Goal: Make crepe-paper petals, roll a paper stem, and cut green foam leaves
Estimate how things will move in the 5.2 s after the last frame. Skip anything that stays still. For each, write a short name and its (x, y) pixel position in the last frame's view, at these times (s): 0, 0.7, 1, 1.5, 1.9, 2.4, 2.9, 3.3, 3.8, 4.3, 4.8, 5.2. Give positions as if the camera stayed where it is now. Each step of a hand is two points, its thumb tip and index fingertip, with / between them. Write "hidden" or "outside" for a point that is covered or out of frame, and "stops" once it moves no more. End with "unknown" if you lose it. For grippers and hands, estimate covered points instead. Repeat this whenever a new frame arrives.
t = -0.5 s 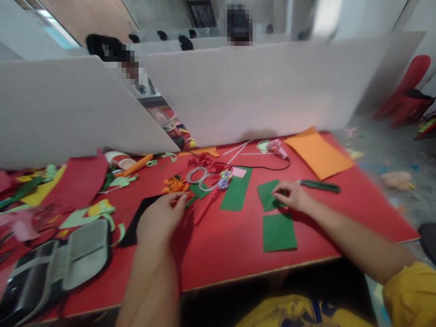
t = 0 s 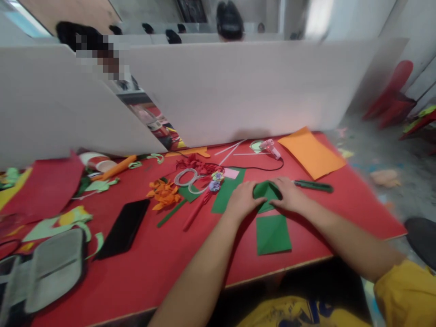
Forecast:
left hand: (265, 199)/(260, 186) (266, 191)/(267, 187) (263, 189)/(266, 185) (266, 190)/(265, 181) (265, 190)/(264, 182) (266, 188)/(265, 188) (269, 191)/(268, 191) (270, 192)/(269, 191) (265, 188)/(269, 190) (266, 187)/(266, 186) (265, 189)/(266, 186) (267, 189)/(267, 189)
right hand: (270, 203)/(267, 182) (272, 186)/(272, 184) (275, 188)/(274, 189) (271, 190)/(272, 183) (271, 190)/(273, 185) (269, 192)/(273, 187) (269, 191)/(270, 189) (269, 192)/(270, 191) (272, 186)/(270, 189) (271, 188)/(276, 186) (274, 188)/(275, 185) (278, 191)/(273, 187)

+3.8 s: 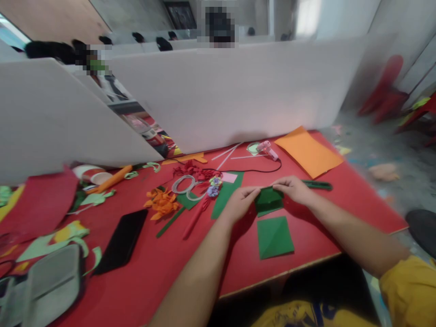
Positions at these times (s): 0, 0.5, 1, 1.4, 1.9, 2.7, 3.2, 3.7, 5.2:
left hand: (263, 190)/(268, 191) (264, 189)/(264, 187) (263, 190)/(264, 188) (266, 191)/(265, 190) (265, 193)/(265, 189) (264, 191)/(267, 189) (262, 191)/(265, 190) (262, 188)/(261, 184) (264, 196)/(267, 198)

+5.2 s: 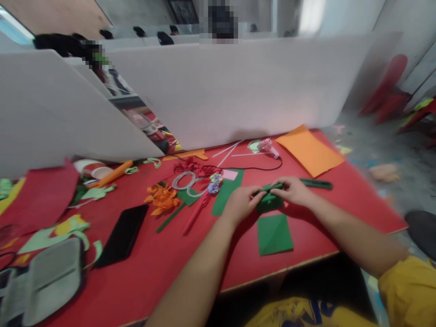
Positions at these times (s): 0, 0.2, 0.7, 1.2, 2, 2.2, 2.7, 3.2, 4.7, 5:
left hand: (265, 193)/(267, 196) (267, 194)/(268, 194) (266, 192)/(268, 193) (266, 190)/(269, 191) (264, 193)/(266, 193) (264, 193)/(266, 194) (261, 192)/(266, 190) (262, 192)/(267, 191) (274, 196)/(269, 197) (269, 189)/(262, 189)

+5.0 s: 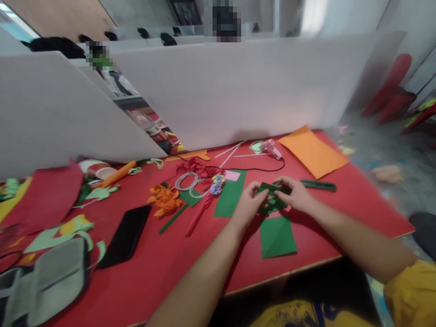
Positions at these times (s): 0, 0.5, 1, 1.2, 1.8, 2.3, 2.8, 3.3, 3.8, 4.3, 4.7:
left hand: (272, 190)/(264, 190) (269, 190)/(270, 187) (270, 192)/(271, 189) (270, 192)/(270, 190) (268, 191)/(269, 196) (266, 191)/(270, 193) (254, 183)/(257, 177) (270, 196)/(272, 194) (264, 189)/(264, 193) (273, 197)/(272, 195) (273, 194)/(270, 198)
right hand: (275, 193)/(273, 184) (278, 186)/(278, 186) (277, 191)/(274, 187) (276, 189)/(275, 187) (276, 188)/(275, 188) (278, 187)/(277, 188) (283, 180)/(282, 181) (272, 194)/(271, 194) (275, 188)/(277, 188) (273, 195)/(277, 191) (274, 197)/(275, 195)

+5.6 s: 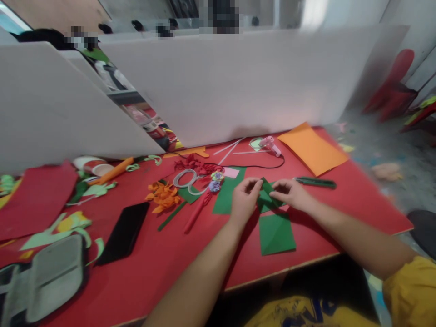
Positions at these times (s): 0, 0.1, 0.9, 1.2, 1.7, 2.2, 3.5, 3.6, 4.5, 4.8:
green paper square: (268, 203) (268, 203) (268, 203) (268, 203) (268, 203) (268, 203) (268, 203) (268, 203) (273, 193) (269, 192)
left hand: (263, 182)/(263, 184) (262, 181)/(261, 184) (266, 194)/(269, 192) (262, 195)/(265, 192) (272, 193)/(273, 190) (269, 192)/(270, 192) (267, 194)/(264, 183) (267, 198)/(262, 186) (263, 187)/(267, 183) (267, 188)/(264, 180)
right hand: (268, 196)/(272, 192) (268, 196)/(272, 193) (279, 190)/(273, 189) (277, 189)/(276, 189) (281, 188)/(273, 189) (274, 189)/(272, 186) (276, 189)/(274, 186) (276, 192)/(273, 185) (279, 184)/(279, 182) (283, 185)/(274, 183)

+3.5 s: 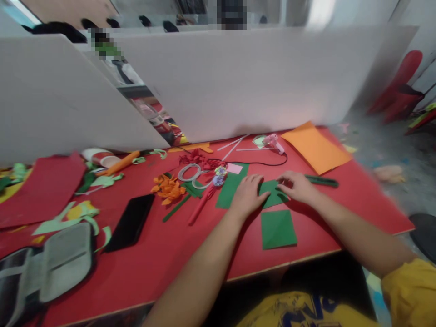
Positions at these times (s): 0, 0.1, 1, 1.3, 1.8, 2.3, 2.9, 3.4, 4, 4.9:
creased green paper square: (271, 191) (271, 191) (275, 182) (271, 184) (270, 180) (269, 180) (269, 180) (269, 180) (272, 181) (277, 191)
green paper square: (272, 198) (272, 198) (276, 188) (273, 187) (273, 183) (271, 183) (271, 183) (269, 182) (268, 184) (277, 193)
left hand: (269, 191)/(266, 180) (269, 194)/(264, 182) (266, 183)/(269, 180) (269, 184)/(267, 177) (272, 185)/(268, 178) (269, 183)/(266, 180) (269, 182)/(267, 181) (267, 180)/(265, 180) (265, 177)/(266, 182) (273, 184)/(273, 191)

